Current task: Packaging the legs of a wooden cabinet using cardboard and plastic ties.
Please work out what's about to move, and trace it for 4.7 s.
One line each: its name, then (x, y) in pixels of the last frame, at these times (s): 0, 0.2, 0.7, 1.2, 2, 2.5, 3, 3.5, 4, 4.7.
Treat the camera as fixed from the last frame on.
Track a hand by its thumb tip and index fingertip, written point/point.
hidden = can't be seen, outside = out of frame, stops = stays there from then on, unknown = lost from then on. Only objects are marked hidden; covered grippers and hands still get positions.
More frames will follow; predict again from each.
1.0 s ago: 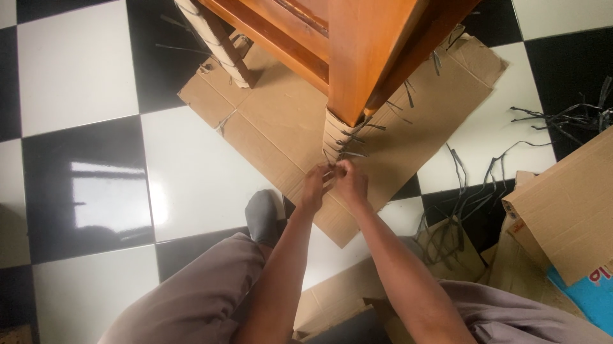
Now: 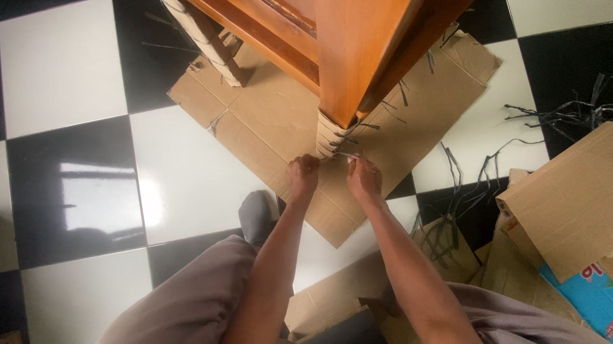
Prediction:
left hand: (317, 161)/(316, 163) (317, 158)/(315, 162) (318, 164)/(317, 165) (334, 173)/(335, 175) (332, 176)/(330, 174) (318, 160)/(325, 163) (329, 163)/(330, 164) (332, 168)/(329, 162) (324, 165)/(322, 166) (326, 164)/(324, 164)
right hand: (352, 161)/(352, 164) (354, 162)/(356, 165) (352, 161)/(356, 161) (334, 179)/(331, 182) (337, 169)/(331, 163) (336, 169)/(335, 168) (337, 167)/(334, 164) (338, 169)/(333, 164) (334, 164)/(339, 162) (333, 166)/(340, 163)

